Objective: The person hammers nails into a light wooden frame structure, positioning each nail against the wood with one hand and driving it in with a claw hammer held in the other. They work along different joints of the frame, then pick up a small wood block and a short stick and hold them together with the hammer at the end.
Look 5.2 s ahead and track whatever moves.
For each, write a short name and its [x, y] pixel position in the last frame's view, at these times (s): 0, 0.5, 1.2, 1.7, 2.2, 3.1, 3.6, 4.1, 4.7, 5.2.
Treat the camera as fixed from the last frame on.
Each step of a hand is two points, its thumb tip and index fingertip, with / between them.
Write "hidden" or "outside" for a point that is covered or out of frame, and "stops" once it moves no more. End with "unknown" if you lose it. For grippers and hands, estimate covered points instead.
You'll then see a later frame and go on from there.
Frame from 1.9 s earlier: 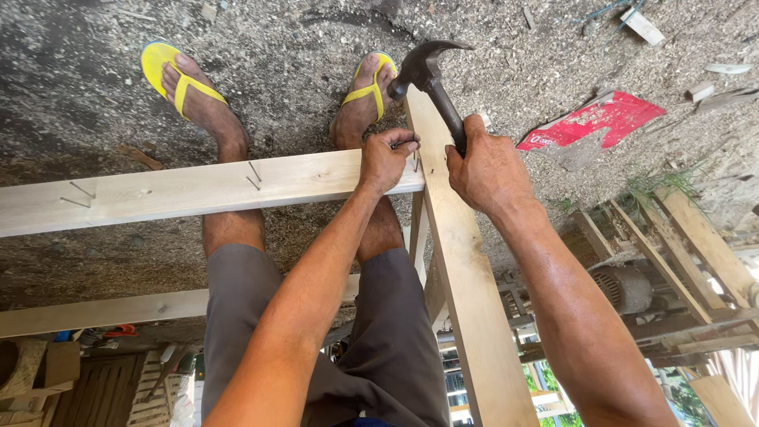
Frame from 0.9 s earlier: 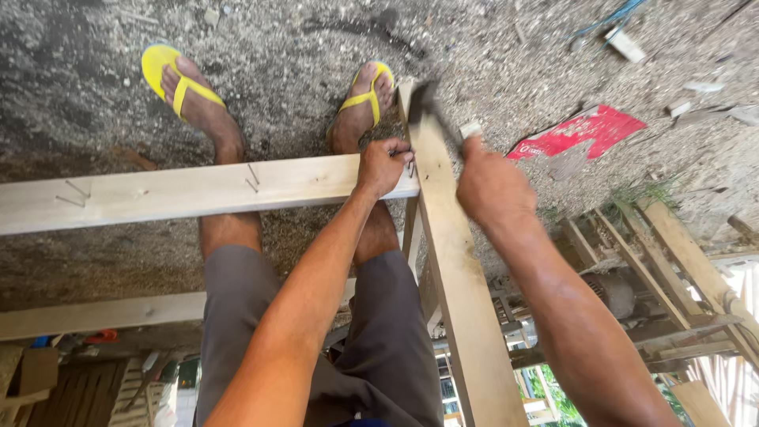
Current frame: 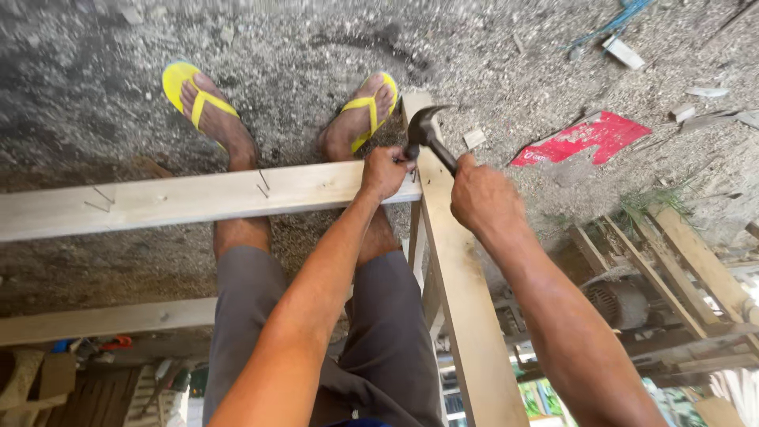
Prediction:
steel claw hammer with black handle: [435, 145] [473, 135] outside outside outside hidden hidden hidden outside outside
bunch of steel nails: hidden [409, 149] outside hidden outside hidden hidden hidden hidden hidden
steel nail: [412, 167] [456, 182] hidden hidden hidden hidden hidden hidden hidden hidden
left hand: [422, 159]/[414, 157] [441, 126]/[443, 119] [651, 49]/[665, 4] unknown
right hand: [466, 173]/[468, 168] [460, 179]/[478, 172] outside/[726, 242] outside outside unknown

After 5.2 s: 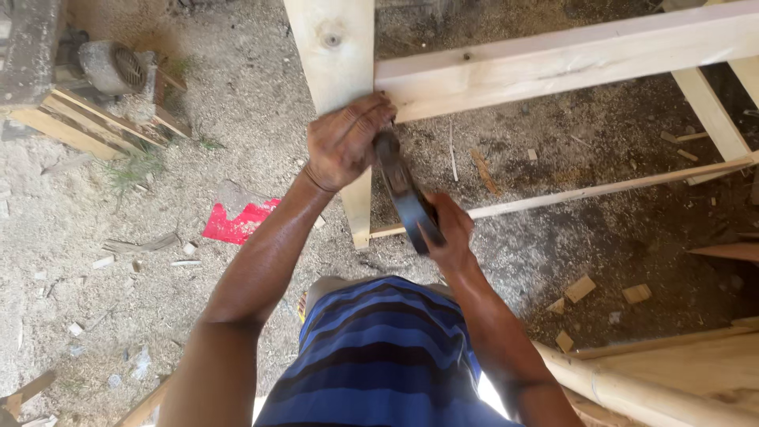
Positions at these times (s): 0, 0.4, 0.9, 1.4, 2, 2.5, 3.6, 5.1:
steel claw hammer with black handle: [409, 199] [419, 198] [431, 235] [458, 177] [509, 146] [484, 150] [417, 201] [403, 201]
bunch of steel nails: hidden hidden hidden [400, 218] [369, 215] hidden hidden hidden
steel nail: hidden hidden hidden hidden [398, 202] hidden [393, 125] [388, 125]
left hand: [377, 114]/[390, 109] [372, 120]/[387, 108] [376, 132]/[373, 109] [385, 188]/[425, 142] [404, 214]/[405, 194] [401, 157]/[407, 147] [389, 131]/[396, 116] [379, 128]/[384, 116]
right hand: [417, 211]/[421, 198] [417, 200]/[412, 195] [424, 226]/[425, 218] [408, 212]/[408, 201] [439, 188]/[436, 195] [467, 184]/[435, 185] [414, 199]/[420, 198] [410, 195]/[415, 195]

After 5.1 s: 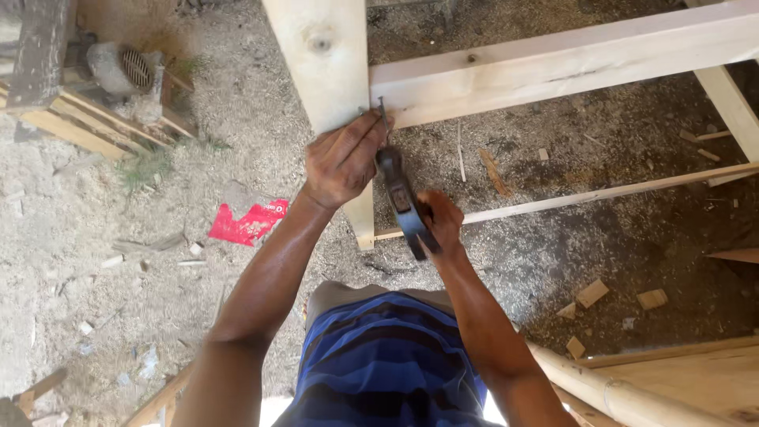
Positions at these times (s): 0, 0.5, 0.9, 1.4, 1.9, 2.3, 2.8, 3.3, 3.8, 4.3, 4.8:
steel claw hammer with black handle: [406, 208] [551, 178] [573, 151] [611, 139] [724, 119] [713, 120] [690, 147] [684, 166] [688, 171] [647, 200] [657, 221]
bunch of steel nails: hidden [482, 204] [531, 198] [549, 160] hidden hidden hidden hidden hidden hidden hidden
steel nail: hidden hidden hidden [580, 149] [672, 84] [654, 51] [651, 54] [651, 53] [652, 53] [644, 72] [644, 73]
left hand: [379, 135]/[383, 122] [478, 153]/[508, 160] [535, 144]/[548, 151] [580, 155]/[581, 145] [644, 119]/[655, 98] [614, 88]/[630, 73] [614, 88]/[629, 72] [616, 85]/[630, 70] [617, 87]/[631, 68] [606, 75]/[623, 63] [602, 69]/[623, 59]
right hand: [412, 202]/[418, 202] [493, 209]/[494, 186] [540, 199]/[538, 195] [563, 174]/[567, 175] [681, 147]/[675, 137] [701, 154]/[657, 165] [705, 173]/[670, 156] [700, 191]/[655, 177] [712, 201]/[666, 185] [651, 187]/[640, 175] [643, 199]/[640, 190]

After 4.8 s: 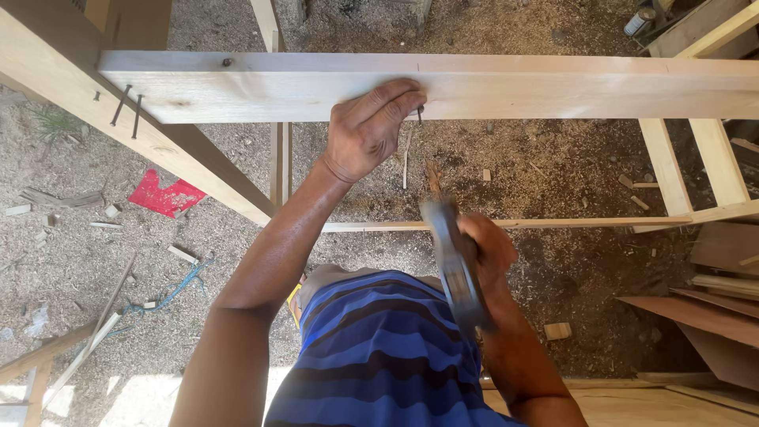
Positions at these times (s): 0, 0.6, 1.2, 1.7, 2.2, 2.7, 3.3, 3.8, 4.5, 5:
steel claw hammer with black handle: [458, 263] [471, 281] [456, 239] [466, 306] [473, 213] [428, 173] [502, 209] [500, 205] [462, 212] [461, 277]
bunch of steel nails: hidden hidden hidden hidden [384, 193] [380, 191] [374, 190] [382, 171] hidden hidden
steel nail: [420, 114] [420, 113] [418, 109] [419, 112] [421, 97] stops
steel nail: hidden hidden hidden hidden hidden hidden [410, 170] [417, 139] [414, 121] [418, 127]
left hand: [406, 101]/[420, 95] [401, 98]/[425, 95] [399, 93]/[422, 93] [400, 103]/[422, 99] [335, 130]/[366, 137] [337, 156]/[368, 161] [360, 151]/[385, 165] [410, 121]/[425, 130] [405, 106]/[420, 112] [406, 105]/[423, 109]
right hand: [447, 240]/[453, 230] [450, 220]/[448, 214] [453, 214]/[447, 213] [448, 234]/[450, 231] [414, 218]/[419, 207] [397, 203]/[400, 198] [436, 191]/[439, 188] [436, 191]/[434, 183] [452, 231]/[438, 206] [444, 255]/[438, 234]

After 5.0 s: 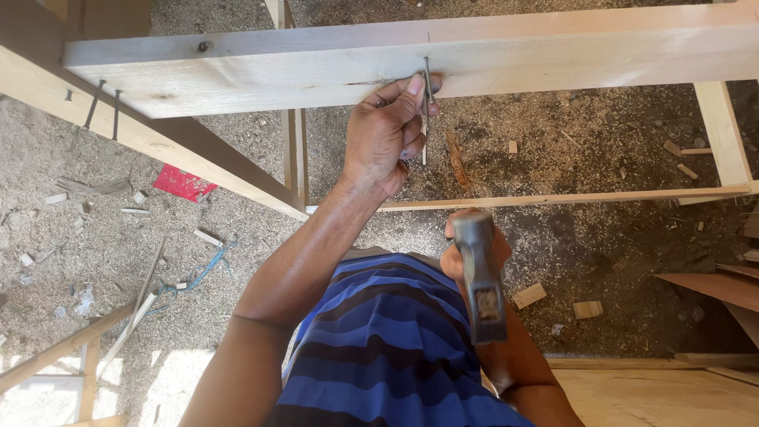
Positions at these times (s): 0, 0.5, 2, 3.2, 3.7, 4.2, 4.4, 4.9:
steel claw hammer with black handle: [479, 273] [468, 277] [455, 287] [532, 166] outside outside outside outside
steel nail: [426, 109] [427, 109] [424, 101] [420, 86] stops
steel nail: hidden hidden hidden hidden [633, 153] [674, 136] [669, 97] [646, 57]
left hand: [414, 82]/[434, 85] [419, 80]/[438, 81] [413, 83]/[430, 85] [515, 143]/[511, 141] [661, 155]/[658, 135] [696, 137]/[728, 123] [704, 110]/[736, 94] [677, 75]/[707, 60]
right hand: [459, 250]/[454, 225] [448, 221]/[448, 218] [446, 205]/[448, 202] [486, 189]/[483, 182] [689, 131]/[683, 140] [740, 116]/[720, 126] [752, 115]/[720, 118] [732, 156]/[714, 160]

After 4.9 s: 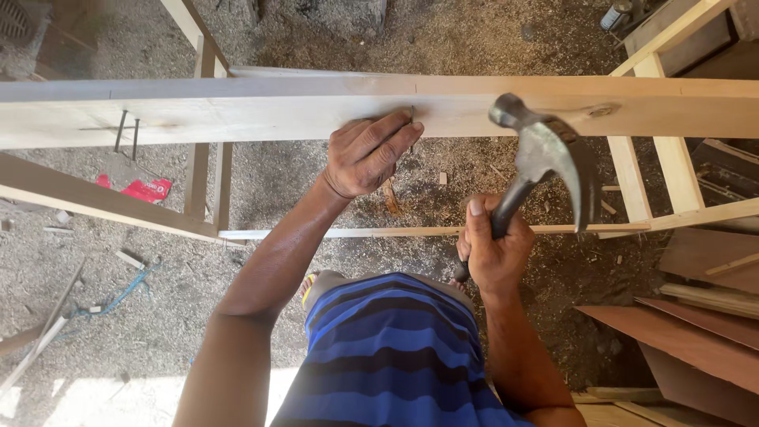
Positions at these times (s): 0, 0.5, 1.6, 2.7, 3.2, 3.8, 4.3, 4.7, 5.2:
steel claw hammer with black handle: [528, 176] [508, 191] [441, 218] [479, 326] [435, 192] [428, 211] [433, 207] [423, 227] [501, 217]
steel nail: [413, 115] [413, 114] [418, 131] [422, 127] [418, 116] [414, 121] stops
left hand: [413, 135]/[419, 125] [413, 139]/[416, 127] [406, 115]/[421, 107] [417, 115]/[424, 108] [417, 116]/[420, 101] [408, 193]/[431, 199] [411, 212]/[435, 207] [408, 230]/[418, 218] [413, 196]/[425, 186]
right hand: [476, 208]/[469, 210] [474, 224]/[461, 220] [438, 224]/[442, 224] [457, 286]/[458, 271] [445, 226]/[444, 217] [407, 230]/[416, 210] [413, 234]/[421, 215] [426, 235]/[433, 229] [439, 226]/[435, 228]

